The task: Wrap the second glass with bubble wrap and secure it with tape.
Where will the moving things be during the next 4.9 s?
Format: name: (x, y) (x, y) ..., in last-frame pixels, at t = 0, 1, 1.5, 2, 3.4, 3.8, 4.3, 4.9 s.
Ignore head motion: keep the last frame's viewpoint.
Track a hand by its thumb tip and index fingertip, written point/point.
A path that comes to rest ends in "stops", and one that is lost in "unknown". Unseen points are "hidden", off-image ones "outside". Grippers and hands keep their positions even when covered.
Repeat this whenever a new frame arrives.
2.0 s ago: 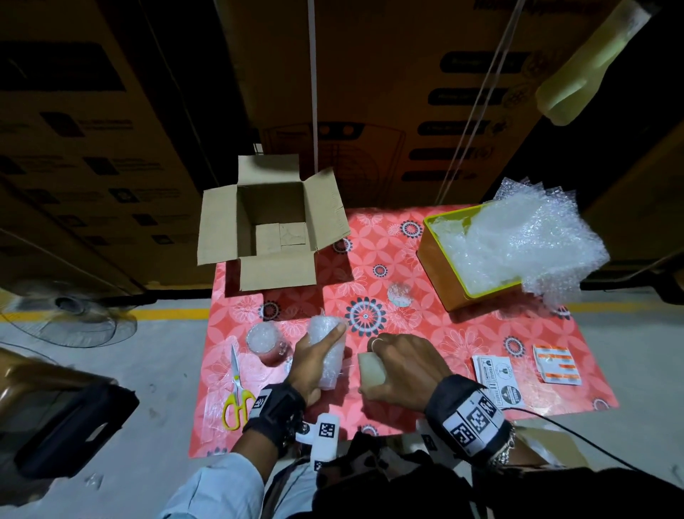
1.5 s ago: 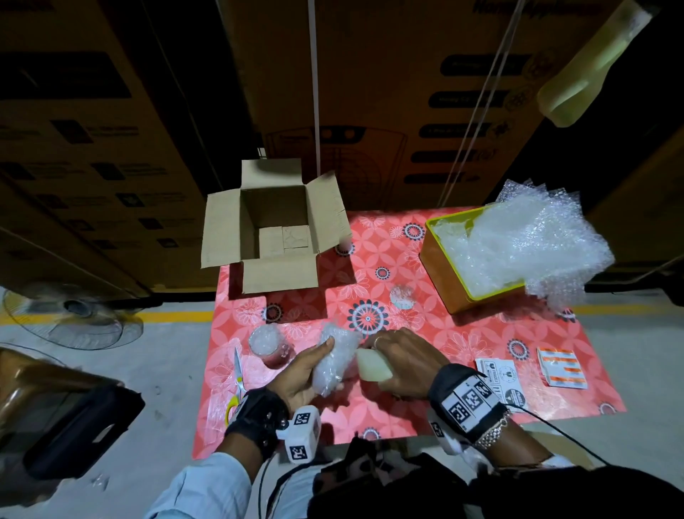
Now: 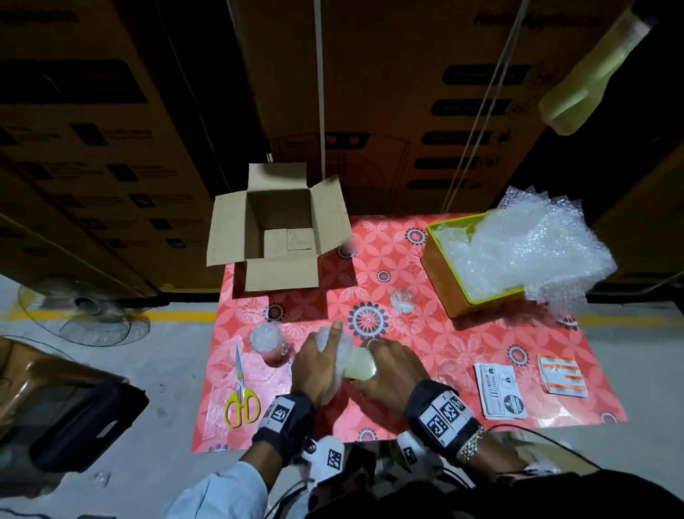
bubble-wrapped glass: (337, 358) (334, 358) (320, 360) (333, 366) (326, 388) (323, 390) (330, 391) (322, 402)
roll of clear tape: (360, 364) (362, 356) (372, 353) (366, 362) (366, 385) (363, 381) (359, 379) (363, 387)
left hand: (335, 320)/(335, 341) (355, 336)/(345, 354) (325, 331)/(347, 351) (349, 348)/(348, 350) (334, 350)/(340, 376) (317, 350)/(349, 377) (346, 350)/(343, 383) (336, 365)/(337, 392)
right hand: (353, 373)/(366, 365) (352, 367)/(363, 350) (357, 365)/(372, 345) (354, 375)/(368, 355) (359, 402)/(371, 385) (360, 401)/(360, 377) (355, 395)/(366, 380) (359, 401)/(366, 382)

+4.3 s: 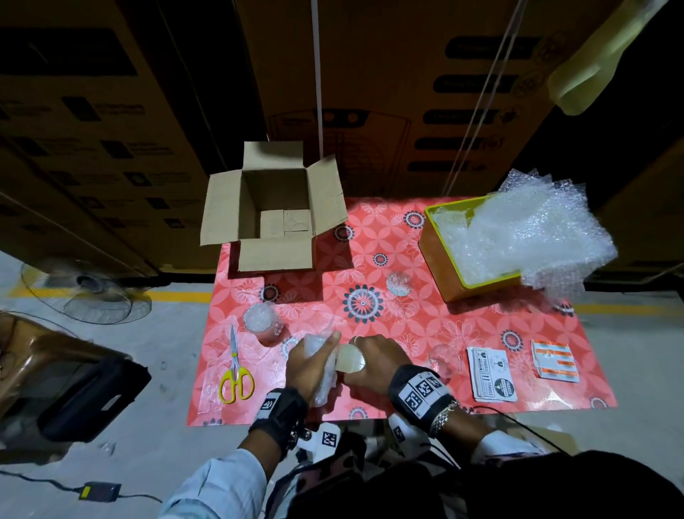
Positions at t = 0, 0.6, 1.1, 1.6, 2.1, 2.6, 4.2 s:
bubble-wrapped glass: (322, 370) (314, 381) (306, 384) stops
roll of clear tape: (351, 360) (354, 368) (359, 366) (356, 367) (359, 368) (347, 368) (370, 366)
yellow-handled scissors: (235, 371) (235, 371) (235, 371) (235, 371) (235, 371) (237, 371) (310, 401)
left hand: (337, 331)/(334, 362) (328, 345)/(328, 372) (312, 344)/(294, 370) (310, 351)/(295, 366) (312, 354)/(285, 361) (233, 390)/(216, 397) (267, 436)/(270, 421)
right hand: (346, 375)/(357, 361) (350, 381)/(358, 363) (352, 381)/(360, 355) (345, 379)/(356, 356) (347, 387)/(354, 344) (328, 371)/(330, 355) (291, 434)/(303, 426)

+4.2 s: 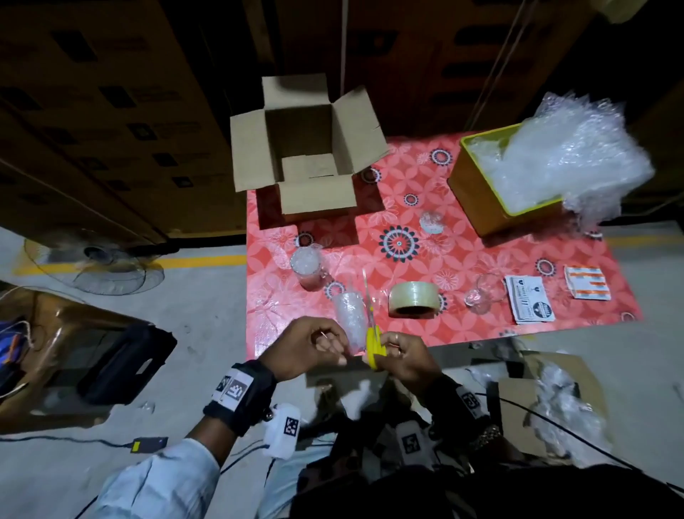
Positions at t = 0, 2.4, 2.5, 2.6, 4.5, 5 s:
yellow-handled scissors: (373, 332) (398, 327) (401, 327) (401, 327) (287, 313) (287, 313)
left hand: (342, 363)/(343, 350) (383, 293)/(389, 285) (383, 292)/(389, 284) (380, 289)/(389, 283) (370, 286)/(379, 280) (379, 272)/(385, 264)
right hand: (362, 361)/(370, 354) (379, 348)/(386, 358) (385, 359)/(387, 363) (379, 351)/(383, 359) (364, 338)/(370, 342) (418, 310)/(427, 287)

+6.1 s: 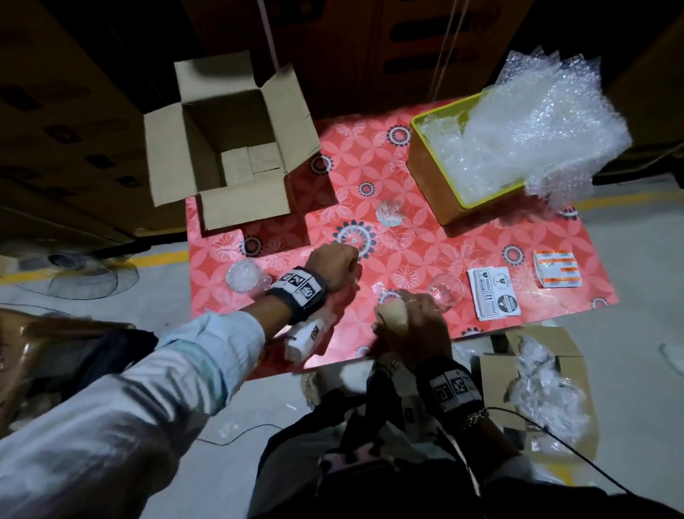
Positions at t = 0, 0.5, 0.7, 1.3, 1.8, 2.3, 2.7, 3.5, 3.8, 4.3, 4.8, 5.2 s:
bubble-wrapped glass: (318, 324) (307, 335) (307, 331) (285, 321) (293, 325) (310, 327) (304, 302) (304, 294) (311, 304) (326, 317) (331, 319) (310, 292)
left hand: (356, 269)/(348, 267) (289, 343)/(279, 330) (300, 360)/(287, 338) (296, 343)/(283, 309) (287, 328)/(283, 306) (299, 336)/(293, 322) (297, 306)/(292, 296) (292, 295)/(291, 285) (280, 300)/(279, 296) (309, 340)/(304, 334) (313, 329)/(316, 306) (303, 322)/(305, 301)
right hand: (374, 322)/(401, 301) (306, 337)/(321, 299) (308, 340)/(317, 304) (298, 337)/(287, 324) (305, 339)/(296, 328) (321, 344)/(315, 335) (317, 303)/(311, 297) (314, 283)/(313, 278) (316, 283)/(320, 273) (328, 315)/(334, 297) (364, 334)/(341, 297) (315, 282)/(320, 276)

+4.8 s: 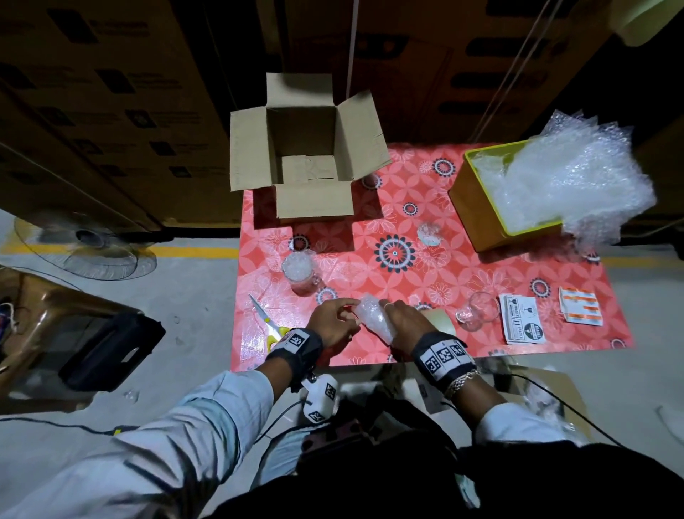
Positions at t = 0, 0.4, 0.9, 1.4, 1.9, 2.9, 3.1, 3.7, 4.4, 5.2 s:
bubble-wrapped glass: (374, 319) (361, 289) (351, 285) (355, 283) (355, 282) (331, 260) (330, 249) (330, 249) (330, 249) (325, 283)
bubble-wrapped glass: (299, 272) (299, 272) (299, 272) (299, 272) (299, 272) (299, 272) (299, 269) (297, 268) (301, 285) (300, 282)
left hand: (356, 325)/(360, 305) (349, 317)/(353, 297) (351, 286)/(348, 309) (352, 286)/(351, 303) (346, 277)/(331, 302) (304, 298)/(285, 291) (306, 291)/(288, 256) (304, 286)/(296, 258) (304, 277)/(290, 266) (301, 276)/(292, 262)
right hand: (402, 339)/(383, 301) (366, 281)/(369, 277) (357, 283)/(360, 277) (362, 279)/(363, 276) (366, 274)/(370, 266) (336, 267)/(338, 249) (317, 286)/(306, 249) (312, 276)/(309, 271) (323, 285)/(316, 274) (314, 292)/(332, 263)

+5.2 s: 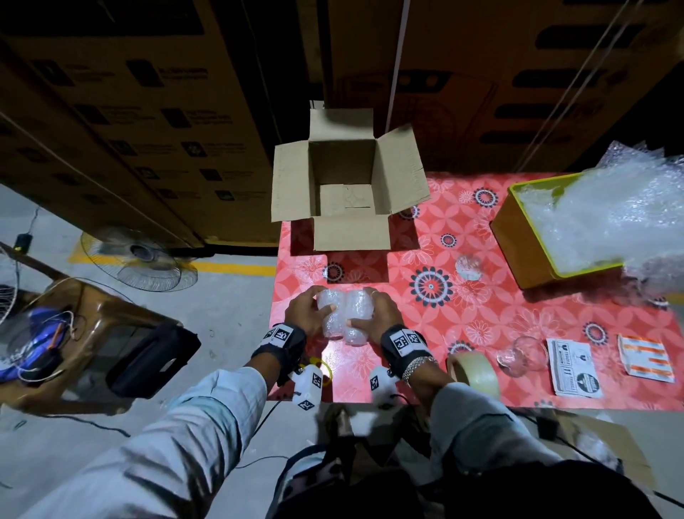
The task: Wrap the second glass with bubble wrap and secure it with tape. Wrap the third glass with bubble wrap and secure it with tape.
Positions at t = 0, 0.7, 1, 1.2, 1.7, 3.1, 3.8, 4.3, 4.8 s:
yellow-handled scissors: (321, 368) (321, 368) (296, 375) (294, 368) (308, 364) stops
bubble wrap sheet: hidden hidden hidden hidden hidden (583, 218) (557, 226) (560, 223) (617, 222)
left hand: (334, 306)/(326, 292) (306, 352)/(296, 324) (306, 393)/(297, 373) (294, 390)/(294, 368) (323, 347)/(319, 335) (570, 222)/(569, 216) (548, 243)/(553, 241) (553, 236)/(545, 226) (580, 216)/(590, 216)
right hand: (346, 324)/(365, 294) (347, 352)/(347, 327) (327, 386)/(327, 372) (318, 388)/(322, 374) (353, 355)/(354, 341) (608, 230)/(612, 229) (568, 249)/(569, 241) (569, 233)/(573, 236) (635, 229)/(639, 217)

